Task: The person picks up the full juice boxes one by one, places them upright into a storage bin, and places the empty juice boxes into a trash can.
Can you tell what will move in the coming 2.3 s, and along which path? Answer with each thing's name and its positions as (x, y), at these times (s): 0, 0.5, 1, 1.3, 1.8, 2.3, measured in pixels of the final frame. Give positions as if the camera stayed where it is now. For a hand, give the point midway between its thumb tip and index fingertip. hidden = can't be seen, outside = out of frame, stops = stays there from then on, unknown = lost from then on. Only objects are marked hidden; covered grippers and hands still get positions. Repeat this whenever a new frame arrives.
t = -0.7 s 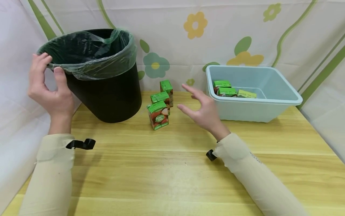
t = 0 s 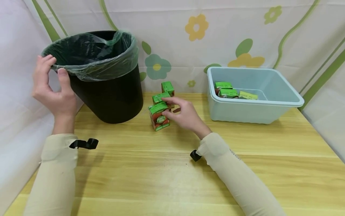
red and green apple juice box: (160, 117) (161, 118) (157, 108) (154, 95) (150, 71) (134, 37)
left hand: (53, 62) (54, 62) (54, 61) (56, 60) (63, 60) (64, 61)
right hand: (161, 106) (162, 110) (162, 98) (162, 85) (160, 61) (156, 29)

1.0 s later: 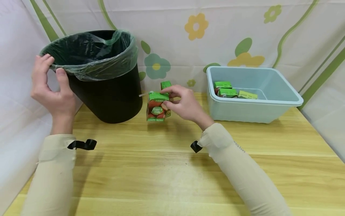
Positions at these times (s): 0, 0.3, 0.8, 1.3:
red and green apple juice box: (157, 107) (154, 95) (149, 71) (133, 36)
left hand: (52, 61) (55, 59) (61, 60) (62, 61)
right hand: (162, 97) (161, 84) (159, 60) (155, 29)

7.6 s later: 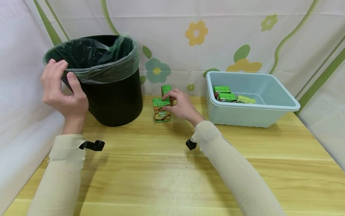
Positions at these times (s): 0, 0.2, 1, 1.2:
yellow and green pineapple juice box: (162, 110) (162, 110) (153, 90) (149, 80)
right hand: (162, 104) (162, 105) (160, 79) (160, 69)

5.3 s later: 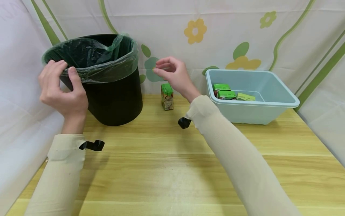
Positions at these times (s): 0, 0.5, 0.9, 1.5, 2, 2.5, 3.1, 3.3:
yellow and green pineapple juice box: (168, 97) (168, 97) (168, 97) (166, 97) (163, 98) (156, 81) (149, 59) (145, 50)
right hand: (154, 66) (164, 85) (166, 89) (163, 90) (164, 89) (164, 69) (164, 45) (162, 38)

